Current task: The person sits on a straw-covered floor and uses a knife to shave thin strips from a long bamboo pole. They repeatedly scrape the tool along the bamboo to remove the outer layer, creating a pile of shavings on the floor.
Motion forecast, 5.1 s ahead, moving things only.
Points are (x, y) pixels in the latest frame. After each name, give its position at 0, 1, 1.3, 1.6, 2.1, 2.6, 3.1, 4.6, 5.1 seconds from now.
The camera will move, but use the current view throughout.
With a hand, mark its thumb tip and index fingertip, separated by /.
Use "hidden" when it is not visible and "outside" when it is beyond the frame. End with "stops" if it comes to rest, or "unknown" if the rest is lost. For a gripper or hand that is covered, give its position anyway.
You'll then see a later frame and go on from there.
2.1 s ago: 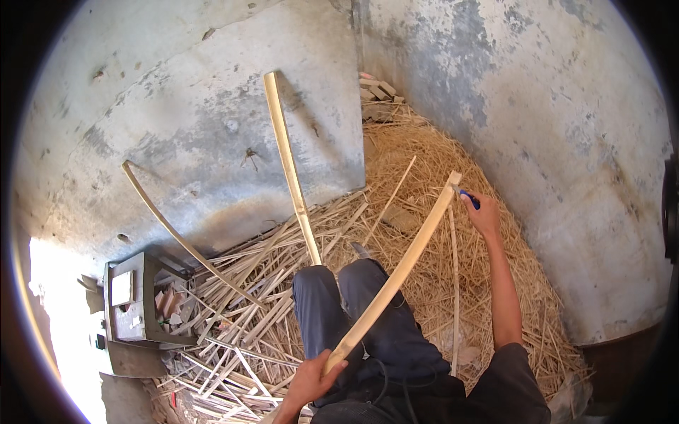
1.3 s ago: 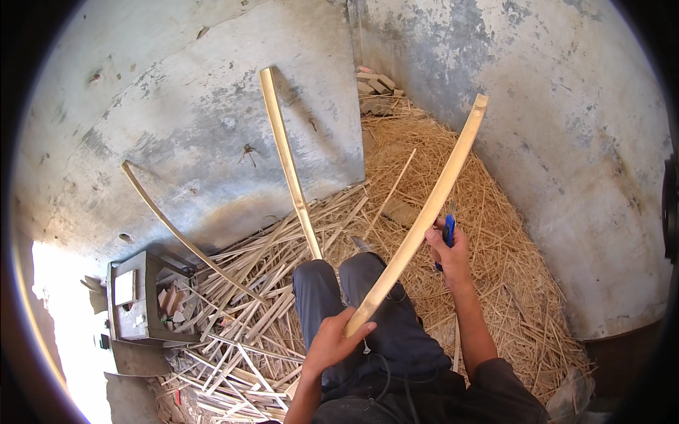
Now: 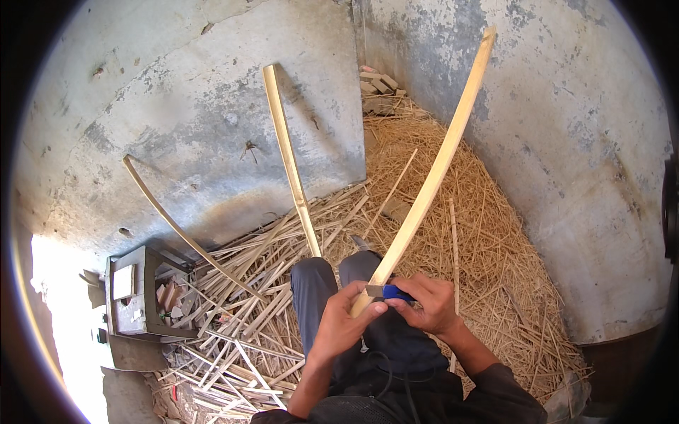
long split bamboo strip: (420, 209) (411, 206) (412, 216) (405, 220) (392, 250) (388, 267) (390, 284) (404, 194) (407, 196)
blue-handled knife: (392, 291) (388, 287) (409, 268) (407, 263) (434, 217) (451, 188) (511, 179) (384, 287) (386, 288)
left hand: (385, 305)/(378, 291) (375, 294)/(373, 295) (374, 304)/(365, 309) (366, 310)/(357, 315) (351, 334)/(342, 342) (345, 347)/(335, 352) (331, 363)/(321, 361) (373, 294)/(359, 288) (373, 293)/(361, 289)
right hand: (387, 301)/(392, 282) (387, 297)/(394, 278) (402, 278)/(411, 262) (406, 268)/(413, 253) (427, 224)/(434, 212) (446, 190)/(451, 181) (512, 167)/(506, 172) (380, 296)/(388, 279) (381, 296)/(389, 279)

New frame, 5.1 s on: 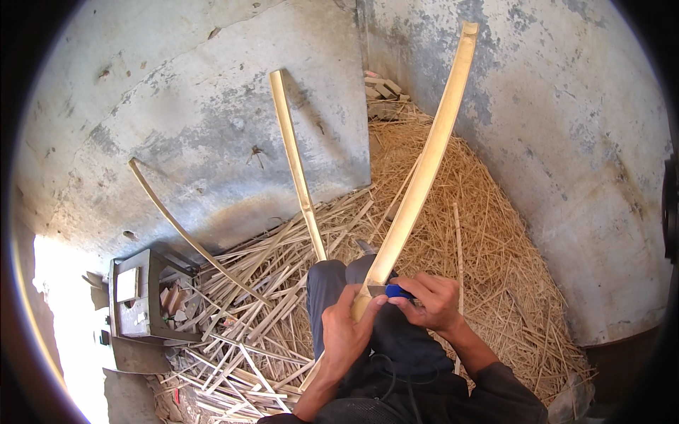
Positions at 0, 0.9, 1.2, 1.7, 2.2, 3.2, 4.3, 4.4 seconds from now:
long split bamboo strip: (414, 200) (416, 240) (411, 262) (381, 257) (396, 216) (415, 195) (415, 204) (415, 209)
blue-handled knife: (394, 290) (459, 215) (479, 181) (488, 209) (455, 229) (387, 296) (406, 269) (443, 230)
left hand: (380, 296)/(368, 292) (372, 331)/(357, 327) (365, 345)/(353, 343) (346, 343)/(339, 343) (360, 315)/(348, 310) (377, 303)/(359, 293) (371, 308)/(355, 304) (368, 315)/(352, 311)
right hand: (389, 299)/(397, 282) (455, 218)/(460, 210) (476, 181)/(478, 177) (486, 207)/(490, 209) (453, 234)/(452, 231) (382, 305)/(389, 286) (399, 277)/(409, 261) (435, 233)/(441, 224)

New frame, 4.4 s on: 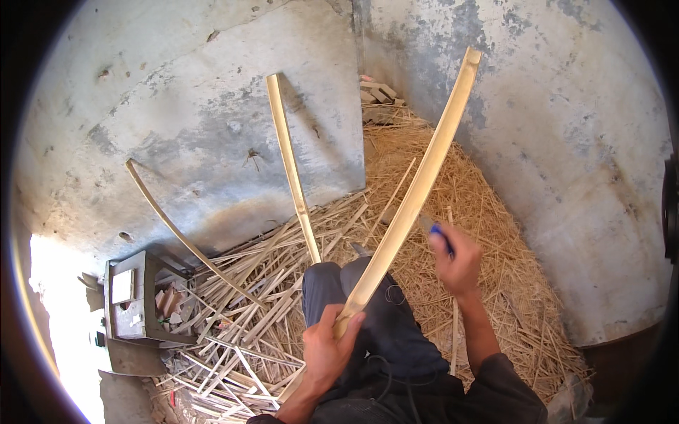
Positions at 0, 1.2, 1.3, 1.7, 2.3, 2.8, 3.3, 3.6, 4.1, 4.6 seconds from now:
long split bamboo strip: (410, 212) (410, 207) (408, 207) (408, 208) (408, 241) (403, 240) (409, 233) (415, 226) (415, 202) (414, 209)
blue-handled knife: (437, 232) (383, 291) (381, 291) (385, 289) (448, 219) (438, 224) (442, 224) (428, 242) (391, 282) (414, 257)
left hand: (363, 316)/(347, 312) (367, 308)/(350, 306) (365, 309)/(349, 306) (364, 311)/(348, 308) (359, 332)/(345, 331) (357, 332)/(343, 323) (361, 312)/(356, 315) (365, 312)/(353, 315) (376, 296)/(362, 297) (371, 298)/(355, 307)
right hand: (429, 235)/(436, 226) (377, 299)/(386, 283) (376, 298)/(386, 283) (379, 297)/(389, 281) (438, 226)/(445, 219) (433, 228)/(440, 217) (437, 229)/(441, 217) (421, 249)/(428, 236) (384, 289)/(395, 276) (404, 264)/(413, 252)

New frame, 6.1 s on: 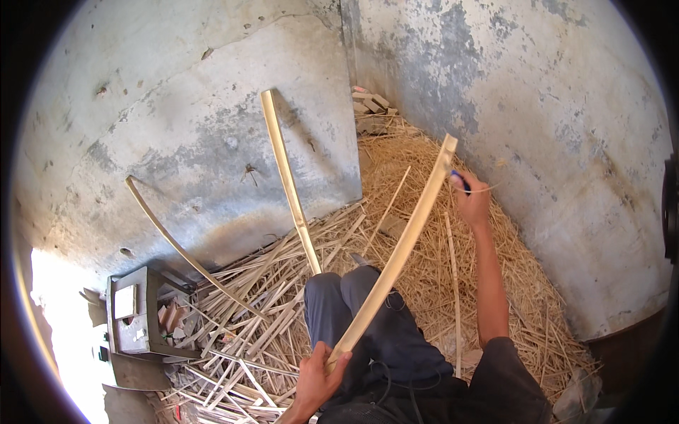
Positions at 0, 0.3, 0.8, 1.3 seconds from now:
long split bamboo strip: (389, 276) (383, 286) (371, 241) (393, 221)
blue-handled knife: (457, 177) (487, 189) (447, 252) (427, 259)
left hand: (350, 356)/(331, 361) (340, 366)/(324, 370) (346, 324)/(333, 330) (364, 310)/(351, 317)
right hand: (456, 173)/(460, 176) (481, 185)/(484, 192) (440, 254)/(446, 250) (408, 269)/(408, 251)

